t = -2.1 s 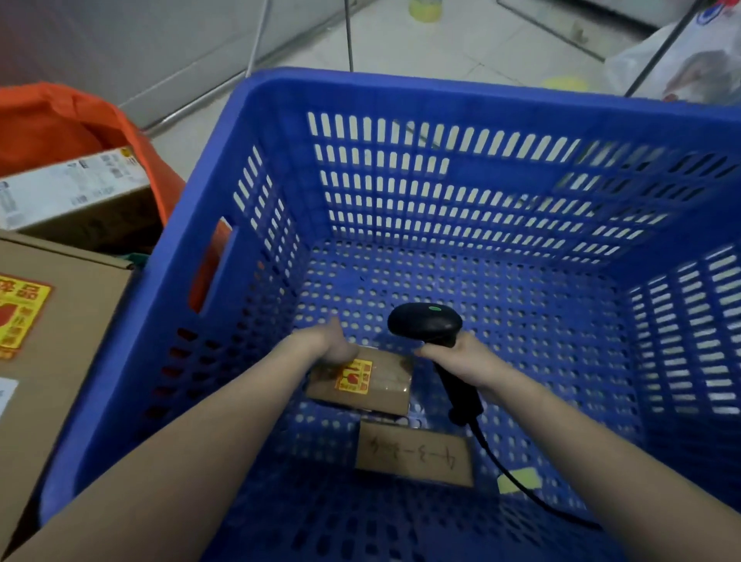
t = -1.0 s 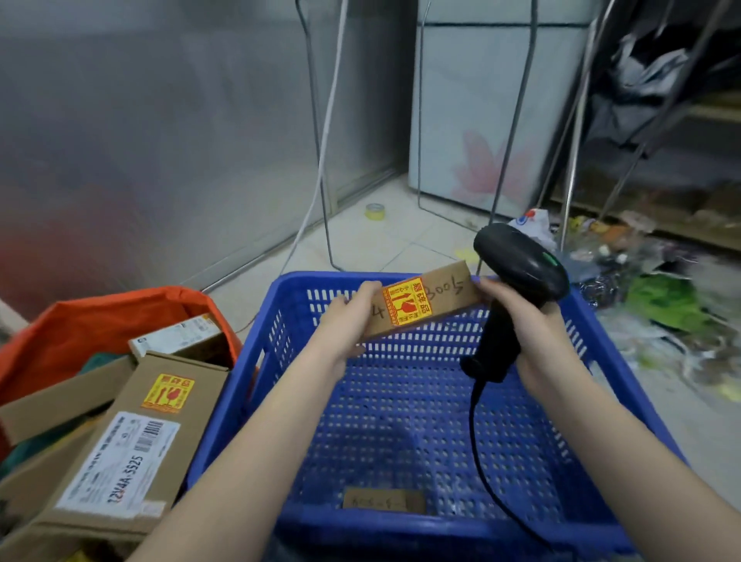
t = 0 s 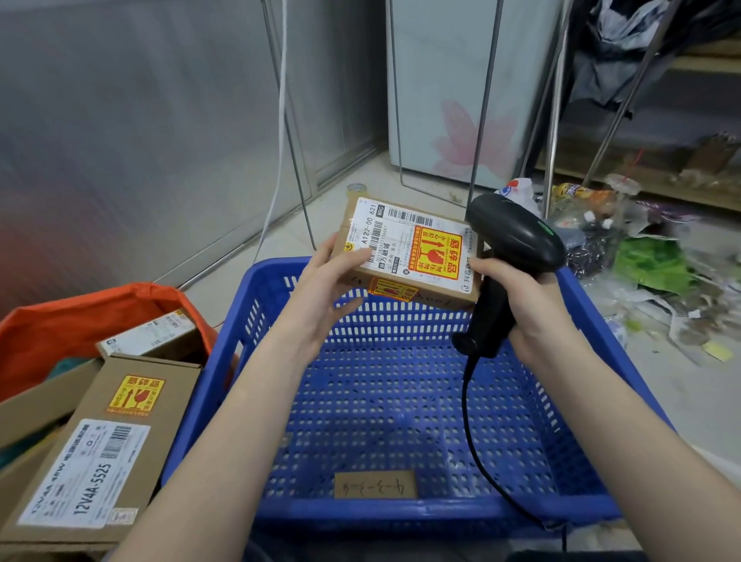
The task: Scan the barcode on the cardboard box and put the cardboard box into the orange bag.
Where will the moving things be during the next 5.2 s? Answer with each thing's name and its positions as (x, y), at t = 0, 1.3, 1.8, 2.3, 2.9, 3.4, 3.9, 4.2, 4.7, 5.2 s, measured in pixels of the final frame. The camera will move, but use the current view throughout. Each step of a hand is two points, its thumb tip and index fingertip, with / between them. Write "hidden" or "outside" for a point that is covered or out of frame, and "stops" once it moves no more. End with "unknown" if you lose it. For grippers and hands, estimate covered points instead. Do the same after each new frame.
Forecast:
small cardboard box with two yellow fragile stickers: (410, 251) (368, 270) (356, 271) (318, 255) (2, 370) (22, 399) (40, 425) stops
small cardboard box marked 4-3-3004: (375, 484) (375, 484) (375, 484) (375, 484) (375, 484) (375, 484) (375, 484) (375, 484) (375, 484) (375, 417)
black corded barcode scanner: (504, 269) (478, 295) (482, 294) (441, 297) (122, 364) (172, 369) (385, 341) (422, 368) (425, 448) (434, 387)
left hand: (369, 254)/(364, 233) (362, 243)/(347, 226) (353, 242)/(339, 231) (309, 219)/(291, 211) outside (22, 370)/outside (280, 342)/(279, 322) (334, 373)/(329, 365) (358, 429)/(341, 436) (349, 383)/(336, 389)
right hand: (469, 261)/(477, 247) (432, 281)/(434, 273) (440, 286)/(443, 285) (396, 285)/(401, 269) (58, 372)/(66, 353) (126, 377)/(127, 367) (363, 348)/(362, 349) (404, 373)/(401, 362) (402, 450)/(407, 453) (409, 385)/(412, 381)

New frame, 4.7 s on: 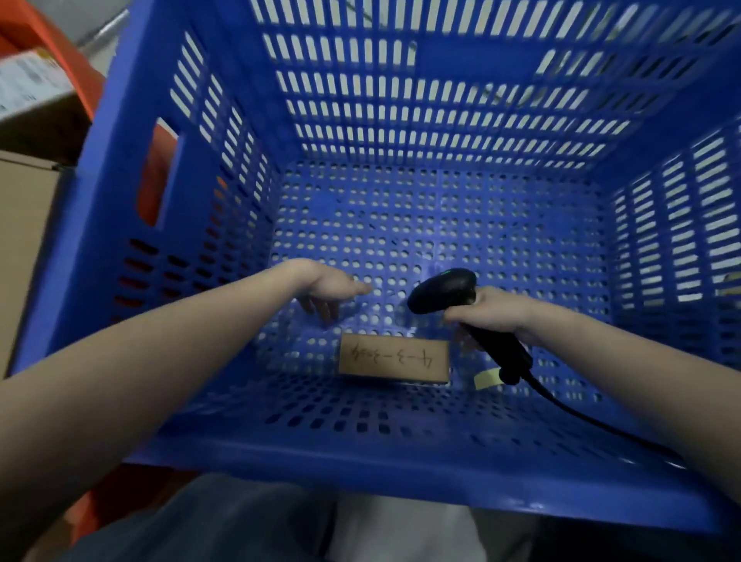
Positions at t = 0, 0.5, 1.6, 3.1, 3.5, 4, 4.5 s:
small cardboard box marked 4-3-3004: (394, 358) (416, 285) hidden hidden hidden hidden hidden
black corded barcode scanner: (470, 319) (515, 244) hidden hidden hidden hidden hidden
left hand: (378, 283)/(352, 284) (373, 222)/(350, 226) unknown
right hand: (438, 318)/(442, 318) (474, 236)/(476, 229) unknown

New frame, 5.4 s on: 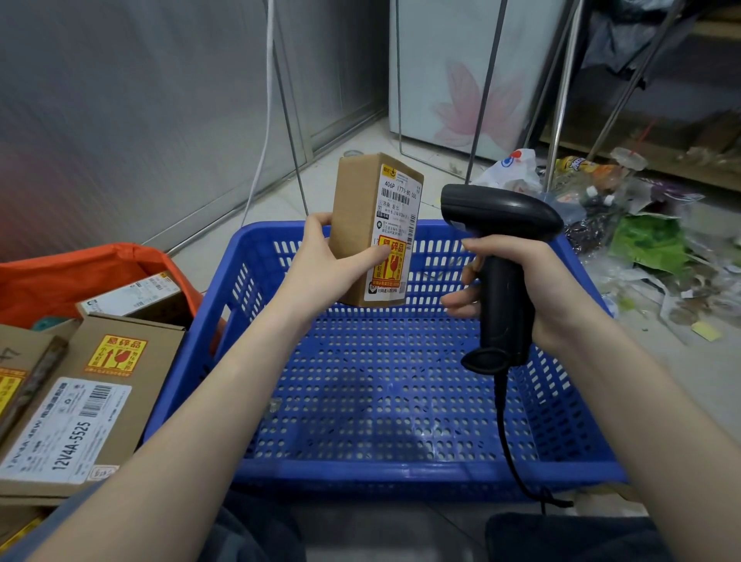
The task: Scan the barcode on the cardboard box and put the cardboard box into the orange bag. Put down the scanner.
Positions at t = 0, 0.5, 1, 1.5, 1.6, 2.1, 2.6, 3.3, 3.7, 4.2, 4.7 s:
small cardboard box marked 4-3-3004: (376, 229) (363, 221) outside outside outside outside outside hidden hidden hidden hidden
black corded barcode scanner: (504, 269) (481, 265) (269, 247) outside outside outside outside outside outside outside (614, 414)
left hand: (388, 244)/(344, 213) (379, 230)/(334, 204) (89, 215)/(20, 175) outside outside outside outside outside outside (720, 368)/(700, 309) (627, 352)/(611, 312)
right hand: (456, 246)/(463, 265) (439, 238)/(426, 242) (204, 231)/(212, 211) outside outside outside outside outside outside outside (620, 431)/(616, 406)

